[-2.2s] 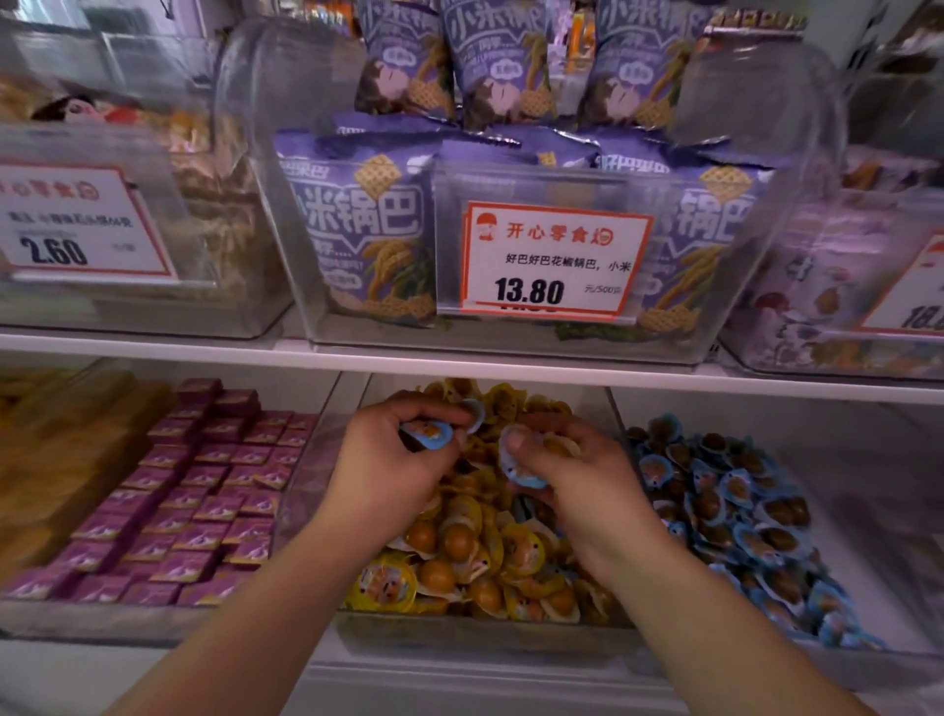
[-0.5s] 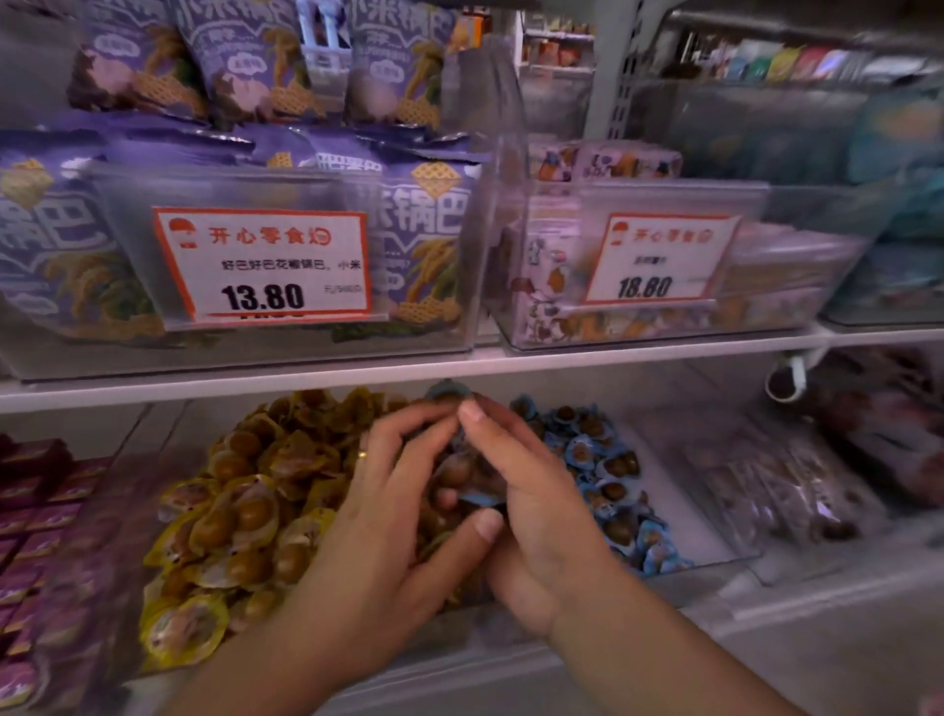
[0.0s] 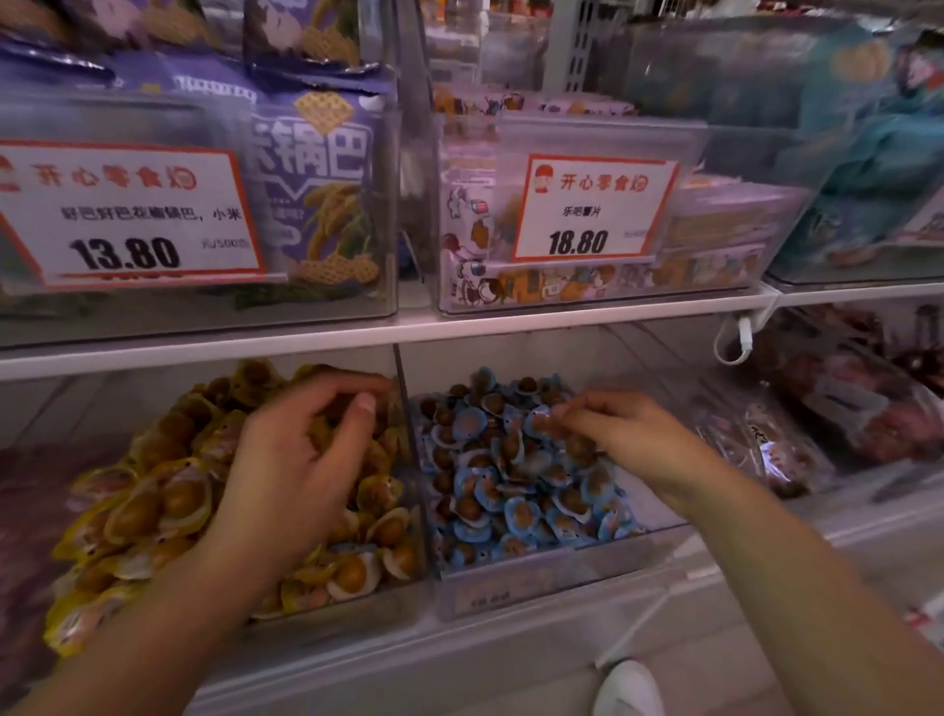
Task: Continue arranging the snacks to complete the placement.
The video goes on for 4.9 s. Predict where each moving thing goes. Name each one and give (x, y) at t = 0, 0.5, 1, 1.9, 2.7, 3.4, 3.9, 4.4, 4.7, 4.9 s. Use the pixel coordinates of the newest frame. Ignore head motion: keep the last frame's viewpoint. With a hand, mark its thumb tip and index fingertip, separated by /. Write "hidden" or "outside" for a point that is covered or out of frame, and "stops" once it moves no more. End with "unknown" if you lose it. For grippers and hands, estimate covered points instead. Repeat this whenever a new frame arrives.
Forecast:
bunch of blue-wrapped egg snacks: hidden hidden hidden hidden (176, 489) (108, 487) (90, 485) (108, 485) (120, 482) (119, 478)
left hand: (368, 396)/(391, 385) (396, 549)/(396, 487) (380, 463)/(376, 449) (158, 552)/(202, 522) (191, 472)/(217, 456) (87, 438)/(127, 434) (74, 433)/(115, 432) (91, 434)/(137, 435) (101, 430)/(145, 429) (98, 425)/(138, 427)
right hand: (554, 409)/(550, 426) (404, 456)/(397, 403) (403, 455)/(395, 399) (278, 501)/(285, 483) (287, 472)/(293, 425) (200, 545)/(165, 625) (267, 464)/(260, 480) (275, 556)/(233, 484) (258, 562)/(195, 499) (261, 553)/(232, 530)

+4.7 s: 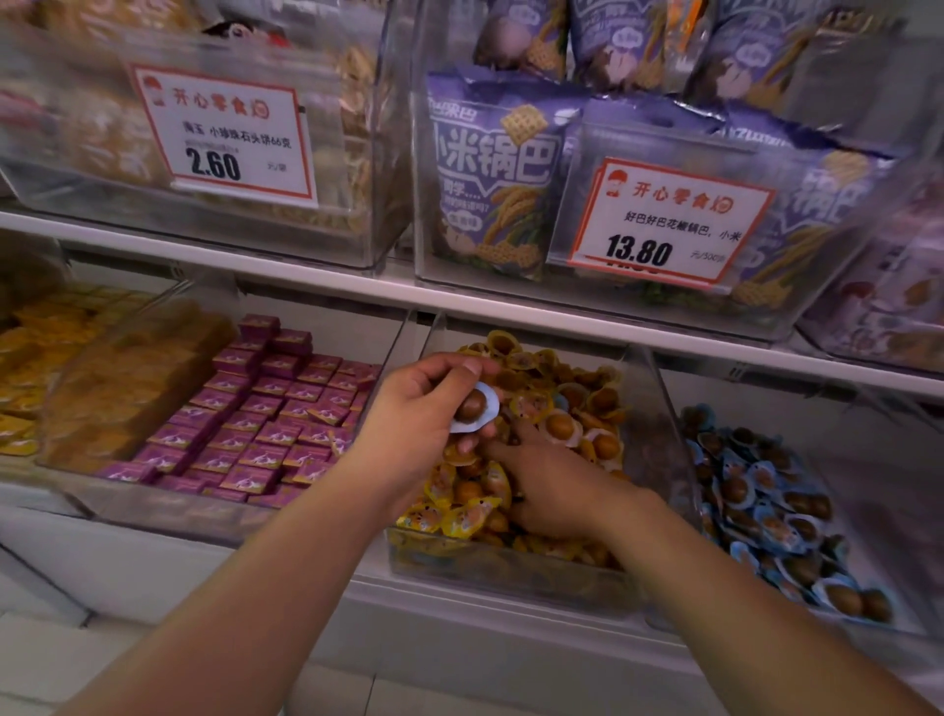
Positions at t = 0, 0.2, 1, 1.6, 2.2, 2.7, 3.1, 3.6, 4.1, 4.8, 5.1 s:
bunch of blue-wrapped egg snacks: (472, 407) (472, 404) (491, 436) (492, 424) (506, 431) (579, 443) (686, 482) (775, 451) hidden hidden hidden
blue-wrapped egg snack: hidden (546, 411) (567, 423) (562, 424) (536, 424) hidden hidden hidden hidden hidden hidden
left hand: (471, 365)/(496, 373) (470, 361)/(493, 370) (514, 425)/(522, 409) (518, 411)/(513, 391) (530, 424)/(524, 415) (582, 430)/(588, 396) (700, 435)/(693, 365) (649, 406)/(672, 384) (464, 414)/(476, 406) (423, 459)/(456, 446) (440, 458)/(458, 450)
right hand: (502, 506)/(464, 437) (505, 500)/(483, 472) (548, 427)/(542, 421) (553, 419)/(560, 414) (554, 415)/(590, 374) (603, 403)/(585, 408) (675, 399)/(605, 423) (746, 407)/(736, 415) (676, 396)/(646, 387) (492, 516)/(470, 455) (481, 514)/(483, 464)

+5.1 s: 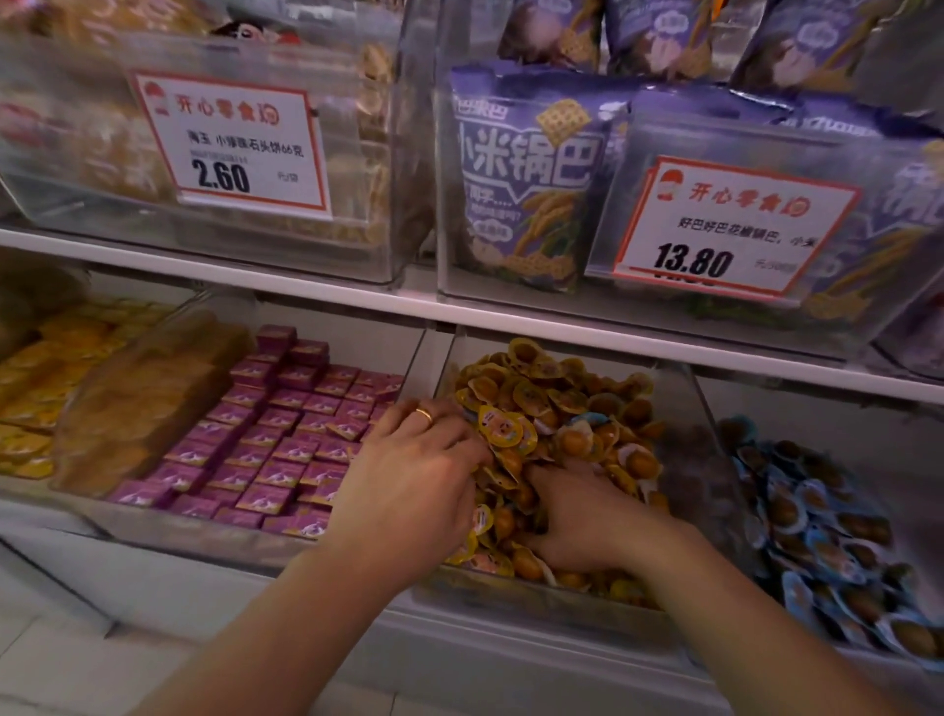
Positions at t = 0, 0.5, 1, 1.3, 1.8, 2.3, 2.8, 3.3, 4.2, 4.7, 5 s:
bunch of blue-wrapped egg snacks: hidden (562, 442) (601, 485) (618, 475) (601, 480) (584, 485) (583, 470) (589, 467) (617, 468) (838, 506) hidden
left hand: (463, 480)/(481, 470) (495, 473)/(526, 461) (539, 529)/(569, 484) (533, 472)/(517, 459) (543, 490)/(541, 470) (533, 476)/(522, 446) (532, 505)/(540, 477) (540, 500)/(533, 481) (638, 455)/(643, 428) (631, 460)/(631, 434) (546, 455)/(505, 415)
right hand: (506, 537)/(507, 481) (540, 454)/(535, 441) (583, 498)/(590, 491) (608, 494)/(618, 489) (572, 490)/(588, 467) (567, 472)/(585, 492) (566, 461)/(568, 476) (573, 453)/(577, 476) (635, 404)/(550, 418) (816, 454)/(806, 457) (858, 422)/(836, 423)

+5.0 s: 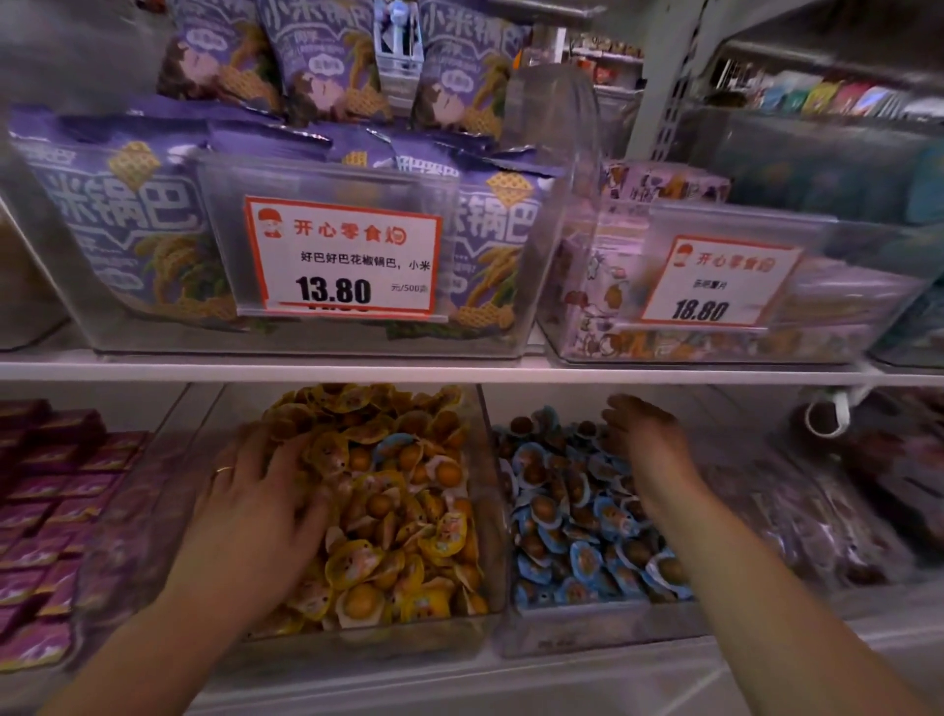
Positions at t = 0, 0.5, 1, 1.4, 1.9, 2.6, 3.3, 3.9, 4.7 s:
bunch of blue-wrapped egg snacks: hidden hidden hidden hidden hidden (299, 502) (295, 490) (372, 546) (422, 512)
left hand: (328, 491)/(302, 455) (370, 589)/(385, 548) (168, 541)/(205, 511) (163, 527)/(208, 500) (157, 519)/(197, 498) (162, 512)/(199, 498) (303, 478)/(300, 454) (384, 550)/(374, 522) (424, 569)/(413, 449)
right hand: (615, 398)/(601, 402) (326, 490)/(296, 476) (307, 497)/(290, 469) (398, 519)/(376, 490) (265, 547)/(250, 491) (287, 543)/(279, 519) (350, 477)/(357, 445) (381, 468)/(387, 433) (386, 478)/(374, 475)

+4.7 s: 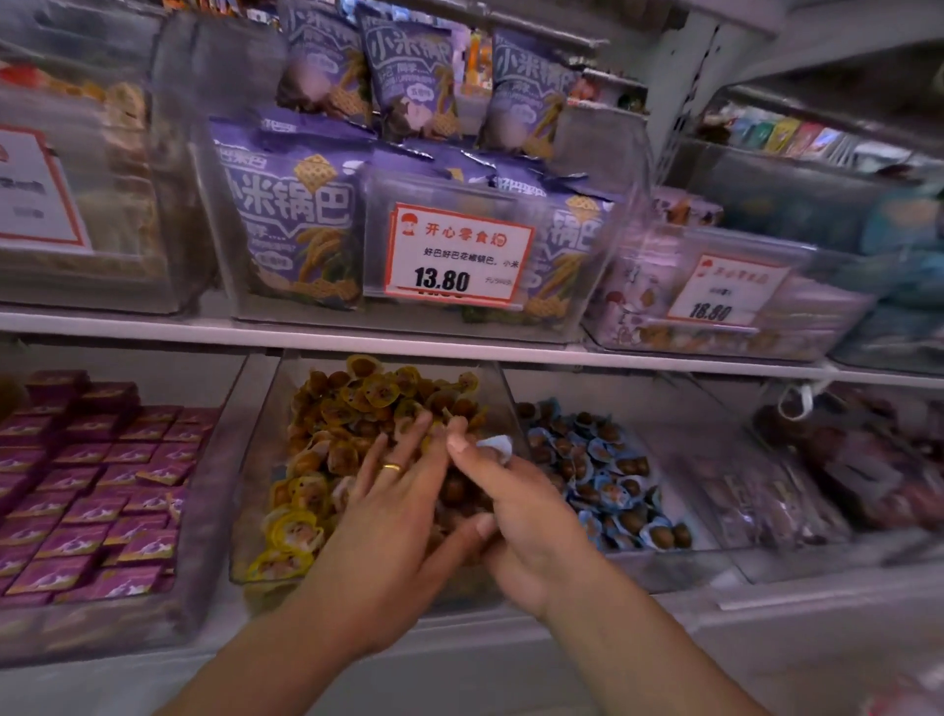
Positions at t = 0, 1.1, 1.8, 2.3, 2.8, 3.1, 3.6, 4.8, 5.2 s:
bunch of blue-wrapped egg snacks: hidden hidden hidden hidden hidden hidden (332, 481) (194, 464) (204, 456)
left hand: (489, 512)/(468, 418) (252, 463)/(271, 427) (258, 454)/(273, 432) (254, 450)/(274, 428) (260, 445)/(275, 429) (276, 447)/(296, 422) (334, 427)/(367, 424) (200, 412)/(224, 432) (208, 413)/(234, 438)
right hand: (449, 441)/(430, 441) (288, 485)/(273, 443) (303, 469)/(320, 458) (267, 495)/(285, 478) (276, 497)/(295, 484) (352, 442)/(347, 423) (320, 454)/(304, 412) (303, 478)/(322, 456) (322, 459)/(336, 457)

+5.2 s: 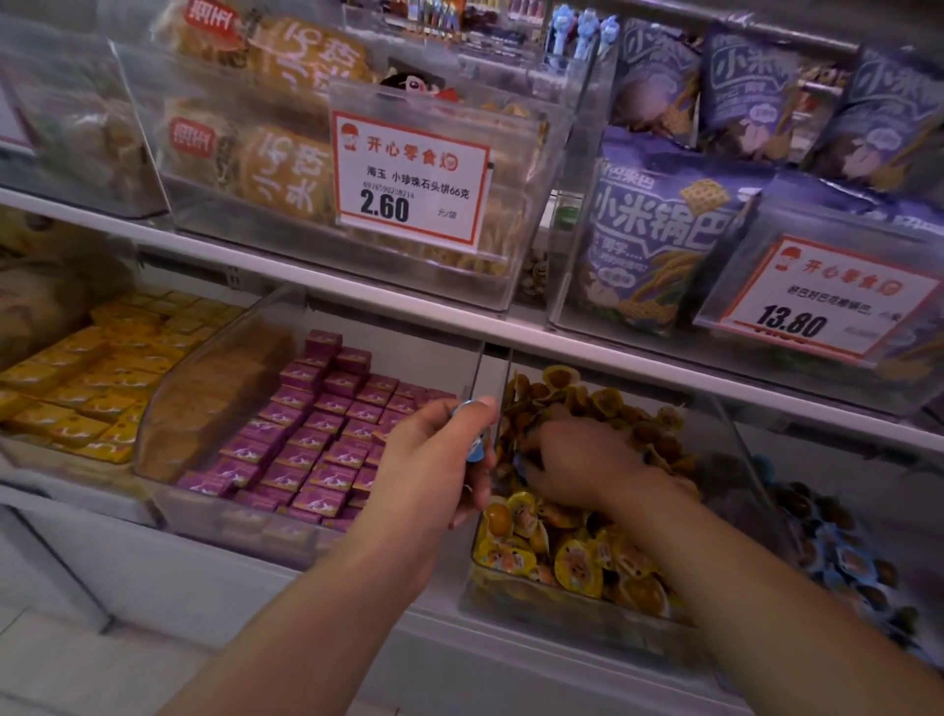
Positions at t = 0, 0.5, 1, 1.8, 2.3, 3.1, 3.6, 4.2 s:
bunch of blue-wrapped egg snacks: (474, 440) (491, 425) (681, 538) (930, 562) hidden hidden hidden hidden
left hand: (488, 402)/(494, 429) (510, 407)/(515, 423) (663, 469)/(668, 441) (716, 511)/(725, 475) (535, 446)/(536, 433) (500, 457)/(500, 419) (500, 452)/(503, 417) (522, 449)/(522, 418)
right hand: (523, 461)/(532, 462) (499, 455)/(506, 457) (680, 464)/(622, 473) (912, 517)/(902, 504) (866, 503)/(837, 488) (507, 510)/(499, 482) (515, 516)/(510, 503) (530, 455)/(543, 452)

